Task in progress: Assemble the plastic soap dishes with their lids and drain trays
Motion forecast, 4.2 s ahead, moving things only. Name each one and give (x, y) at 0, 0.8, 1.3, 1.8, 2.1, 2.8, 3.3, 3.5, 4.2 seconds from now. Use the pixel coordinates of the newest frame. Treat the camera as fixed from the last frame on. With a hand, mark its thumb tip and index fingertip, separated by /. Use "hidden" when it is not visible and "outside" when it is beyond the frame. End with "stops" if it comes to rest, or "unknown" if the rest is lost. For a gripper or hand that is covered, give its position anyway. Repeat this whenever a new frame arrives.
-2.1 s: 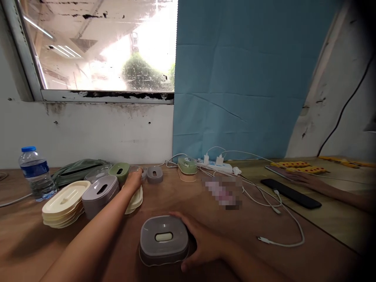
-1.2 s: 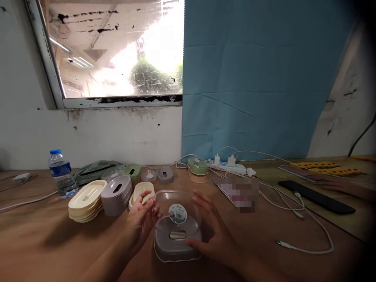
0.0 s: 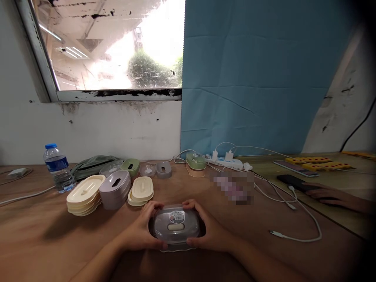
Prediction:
gray soap dish with cream base: (176, 230) (177, 230) (176, 230) (178, 230) (188, 203) (185, 186) (184, 182) (183, 181) (178, 168)
clear lid with round sticker: (176, 222) (177, 223) (177, 223) (179, 224) (188, 199) (185, 182) (184, 178) (184, 178) (179, 164)
gray slotted drain tray: (164, 169) (164, 169) (164, 169) (164, 169) (164, 169) (164, 167) (169, 164) (165, 159) (173, 221)
left hand: (165, 250)/(165, 209) (168, 247)/(166, 209) (167, 251)/(167, 208) (167, 250)/(166, 208) (162, 220)/(160, 202) (167, 180)/(171, 171) (168, 167)/(169, 158) (168, 166)/(164, 157) (156, 235)/(163, 227)
right hand: (189, 246)/(186, 209) (200, 254)/(186, 212) (200, 255)/(185, 214) (200, 256)/(190, 215) (194, 218)/(199, 197) (190, 197)/(186, 186) (186, 194)/(183, 186) (187, 193)/(183, 184) (178, 180)/(175, 169)

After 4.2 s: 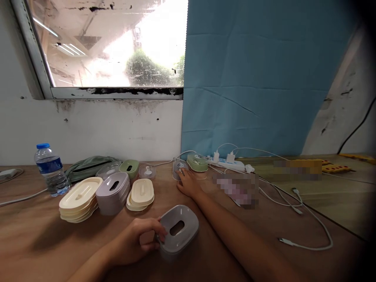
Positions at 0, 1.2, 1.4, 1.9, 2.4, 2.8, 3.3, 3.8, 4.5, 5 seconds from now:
gray slotted drain tray: (177, 230) (174, 225) (174, 226) (175, 226) (174, 225) (168, 232) (167, 233) (167, 233) (167, 233) (175, 230)
clear lid with round sticker: (147, 172) (147, 172) (147, 172) (147, 172) (147, 172) (147, 172) (149, 170) (166, 173) (196, 191) (197, 193)
left hand: (158, 246)/(167, 237) (158, 248)/(165, 231) (158, 250)/(165, 230) (158, 251)/(166, 230) (158, 254)/(164, 228) (151, 226)/(156, 212) (141, 206)/(148, 196) (139, 205)/(146, 199) (138, 206)/(132, 201) (131, 203)/(125, 197)
right hand: (180, 182)/(176, 171) (192, 177)/(191, 173) (194, 179)/(196, 176) (190, 180)/(190, 178) (175, 186)/(171, 181) (153, 186)/(148, 182) (158, 182)/(152, 178) (178, 189)/(172, 184) (194, 211)/(189, 207) (199, 260)/(179, 215)

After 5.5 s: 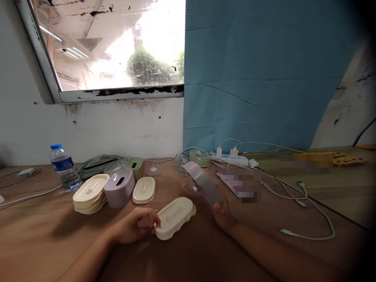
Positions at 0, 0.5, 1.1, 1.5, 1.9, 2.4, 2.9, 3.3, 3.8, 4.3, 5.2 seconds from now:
gray slotted drain tray: (204, 185) (179, 220) (176, 228) (177, 228) (177, 228) (177, 229) (177, 231) (177, 230) (176, 232) (173, 223) (173, 220)
cream soap dish base: (175, 218) (175, 250) (175, 250) (175, 250) (177, 251) (180, 252) (180, 254) (180, 254) (179, 254) (176, 241) (176, 238)
clear lid with round sticker: (193, 186) (193, 186) (193, 186) (193, 186) (193, 186) (193, 186) (193, 186) (193, 186) (193, 186) (196, 186) (180, 192)
left hand: (155, 232)/(154, 230) (146, 215)/(150, 218) (142, 212)/(149, 216) (145, 212)/(150, 217) (163, 252)/(171, 214) (167, 260)/(173, 217) (167, 261)/(173, 217) (163, 265)/(173, 216) (161, 262)/(171, 217) (164, 253)/(169, 211) (165, 250)/(164, 202)
right hand: (216, 203)/(201, 182) (196, 246)/(184, 204) (197, 258)/(186, 221) (202, 261)/(186, 222) (200, 261)/(185, 222) (200, 259)/(182, 222) (201, 263)/(181, 223) (202, 268)/(180, 222) (200, 267)/(179, 224) (195, 197)/(192, 191) (198, 189)/(196, 192)

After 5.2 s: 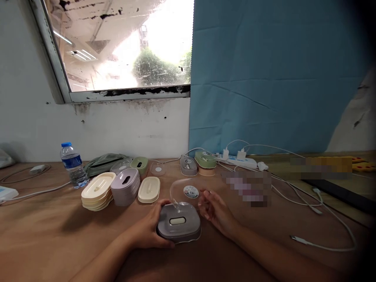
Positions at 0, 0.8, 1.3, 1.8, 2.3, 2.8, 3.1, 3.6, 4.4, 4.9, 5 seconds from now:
clear lid with round sticker: (187, 193) (179, 211) (177, 217) stops
left hand: (171, 251)/(169, 202) (171, 251)/(167, 198) (168, 249)/(164, 199) (170, 250)/(162, 196) (172, 249)/(161, 194) (172, 250)/(162, 194) (172, 250)/(166, 198) (171, 248)/(171, 203) (169, 238)/(171, 203) stops
right hand: (205, 191)/(203, 193) (191, 211)/(191, 200) (196, 244)/(187, 202) (192, 239)/(184, 205) (189, 236)/(184, 205) (191, 242)/(182, 205) (191, 244)/(182, 204) (191, 243)/(182, 204) (190, 242)/(182, 204) (191, 245)/(182, 204) (192, 247)/(183, 203)

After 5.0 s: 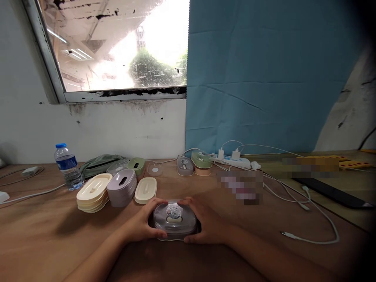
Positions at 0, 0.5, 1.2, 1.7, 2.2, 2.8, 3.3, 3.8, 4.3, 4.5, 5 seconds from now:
gray slotted drain tray: (175, 221) (175, 221) (181, 219) (188, 167) (184, 163) (183, 161) stops
clear lid with round sticker: (175, 215) (175, 215) (181, 214) (187, 164) (184, 160) (184, 158) stops
cream soap dish base: (146, 190) (146, 190) (146, 190) (146, 190) (146, 190) (146, 190) (147, 188) (150, 192) (173, 210) (174, 210) (186, 212)
clear lid with round sticker: (155, 169) (155, 169) (155, 169) (155, 169) (155, 169) (155, 169) (155, 169) (155, 169) (155, 169) (155, 168) (161, 175)
left hand: (165, 238)/(167, 203) (161, 243)/(166, 203) (162, 239)/(159, 193) (163, 218)/(158, 195) (164, 222)/(161, 199) (162, 216)/(161, 200) (153, 204)/(155, 200) (152, 205)/(154, 197) (156, 193)/(162, 186) (158, 183)/(160, 172) (157, 185)/(161, 178)
right hand: (188, 245)/(179, 203) (194, 243)/(179, 203) (197, 239)/(187, 203) (186, 177)/(196, 162) (179, 167)/(190, 157) (181, 164)/(188, 157) (180, 165)/(189, 155) (190, 197)/(186, 187) (200, 228)/(185, 208) (198, 223)/(187, 207) (202, 225)/(198, 218)

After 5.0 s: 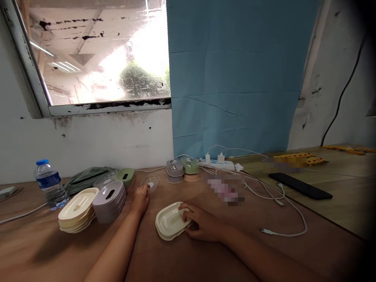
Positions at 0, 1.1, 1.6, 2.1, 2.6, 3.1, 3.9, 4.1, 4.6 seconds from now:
cream soap dish base: (174, 220) (172, 219) (163, 233) (165, 248) (167, 249) stops
gray slotted drain tray: (109, 194) (111, 194) (122, 188) (162, 229) (167, 230) stops
clear lid with round sticker: (150, 184) (148, 188) (148, 188) (148, 188) (148, 188) (148, 189) (158, 197) (163, 207) (166, 217)
left hand: (146, 195)/(151, 188) (116, 200)/(114, 190) (126, 204)/(122, 189) (154, 257)/(160, 237) (145, 214)/(150, 204) (150, 198)/(152, 190) (142, 201)/(139, 192) (145, 204)/(143, 194) (147, 208)/(148, 203)
right hand: (189, 232)/(185, 225) (188, 231)/(185, 226) (180, 230)/(176, 212) (184, 247)/(173, 215) (186, 254)/(178, 225) (188, 259)/(178, 222) (180, 218)/(185, 188) (178, 231)/(180, 193) (182, 236)/(177, 200)

